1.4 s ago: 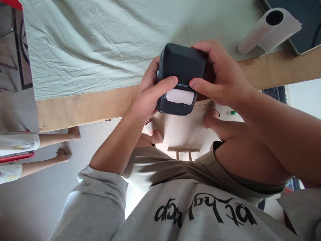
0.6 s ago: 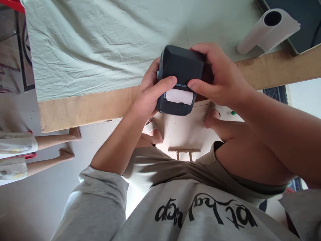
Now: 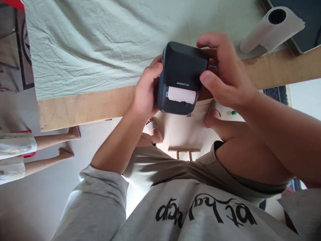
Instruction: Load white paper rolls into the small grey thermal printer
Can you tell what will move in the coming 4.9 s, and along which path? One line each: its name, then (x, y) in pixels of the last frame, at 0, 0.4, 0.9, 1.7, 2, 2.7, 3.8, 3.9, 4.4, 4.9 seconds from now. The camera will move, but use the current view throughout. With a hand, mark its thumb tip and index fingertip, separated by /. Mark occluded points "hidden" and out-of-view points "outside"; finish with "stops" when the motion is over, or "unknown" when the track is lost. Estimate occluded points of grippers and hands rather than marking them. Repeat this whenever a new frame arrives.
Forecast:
white paper roll with narrow core: hidden hidden (187, 75) (217, 69) (240, 44) (218, 54) stops
white paper roll with wide core: (264, 31) (264, 31) (264, 31) (264, 31) (264, 31) hidden (195, 63) (194, 61) (182, 77) hidden
left hand: (163, 64)/(178, 61) (164, 73)/(173, 61) (172, 66)/(180, 57) (171, 67)/(178, 53) (169, 63)/(176, 53) (169, 64)/(177, 53) (170, 65)/(177, 52) (170, 67)/(178, 52) (178, 84)/(177, 50) (180, 90)/(175, 49)
right hand: (199, 80)/(197, 46) (192, 94)/(195, 44) (240, 35)/(247, 8) (206, 84)/(200, 59) (222, 57)/(229, 40) unknown

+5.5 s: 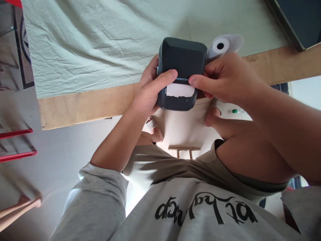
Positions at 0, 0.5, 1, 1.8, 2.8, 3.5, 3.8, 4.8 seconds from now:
small grey thermal printer: (181, 74) (181, 64) (180, 69) (182, 72) stops
white paper roll with wide core: hidden hidden hidden (186, 70) outside (287, 13) (283, 20) (283, 20)
left hand: (176, 69)/(177, 60) (164, 50)/(181, 42) (162, 59)/(166, 68) (173, 57)/(188, 57) (168, 60)/(184, 56) unknown
right hand: (188, 83)/(208, 92) (190, 74)/(203, 89) (188, 84)/(205, 89) (197, 70)/(194, 57) (272, 20)/outside unknown

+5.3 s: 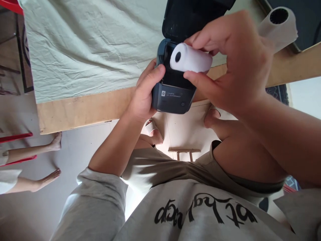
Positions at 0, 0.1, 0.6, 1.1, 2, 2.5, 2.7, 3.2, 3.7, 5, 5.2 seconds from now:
white paper roll with narrow core: (191, 59) (188, 58) (178, 75) hidden hidden hidden (180, 76) (185, 79) (274, 39) (210, 56) (210, 56)
white paper roll with wide core: (273, 27) (273, 27) (273, 27) (273, 27) (273, 27) (273, 27) (273, 27) (273, 27) (273, 27) (273, 27) (253, 36)
left hand: (164, 65)/(180, 61) (164, 65)/(177, 61) (174, 86)/(172, 47) (174, 90)/(170, 48) (157, 64)/(172, 68) (156, 67)/(164, 74) (160, 61)/(172, 65) (169, 66)/(185, 68) (159, 60)/(171, 68) (159, 61)/(177, 65) (159, 61)/(177, 66)
right hand: (192, 76)/(194, 50) (187, 72)/(189, 57) (185, 101)/(184, 93) (240, 35)/outside (194, 76)/(191, 46) (189, 90)/(193, 39) (235, 36)/(239, 24) (188, 81)/(187, 63) (274, 5)/(242, 5) unknown

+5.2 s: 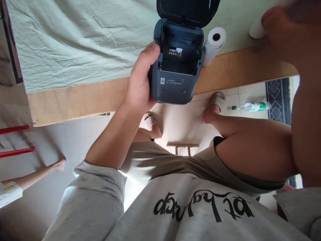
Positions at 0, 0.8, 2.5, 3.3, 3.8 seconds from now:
white paper roll with wide core: (258, 18) (202, 43) hidden hidden hidden
left hand: (158, 43)/(178, 48) (163, 52)/(170, 46) (174, 73)/(172, 30) (161, 50)/(172, 52) (158, 57)/(163, 58)

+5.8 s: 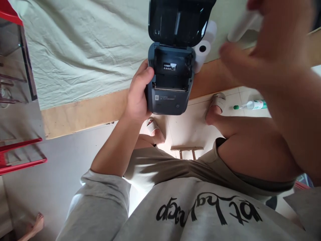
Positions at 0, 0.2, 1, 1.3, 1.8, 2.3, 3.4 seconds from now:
white paper roll with narrow core: (202, 54) (203, 49) (204, 30) (176, 55) (168, 78) hidden hidden
left hand: (151, 64)/(163, 63) (152, 64)/(165, 63) (148, 61)/(162, 58) (150, 63)/(163, 59) (164, 85)/(161, 47) (166, 95)/(156, 49) (166, 79)/(162, 61)

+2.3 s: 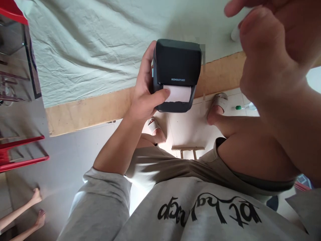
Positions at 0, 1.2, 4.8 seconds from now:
left hand: (171, 94)/(161, 47) (171, 77)/(167, 59) (161, 52)/(178, 59)
right hand: (246, 19)/outside (174, 222)/(162, 208) (240, 21)/(221, 17)

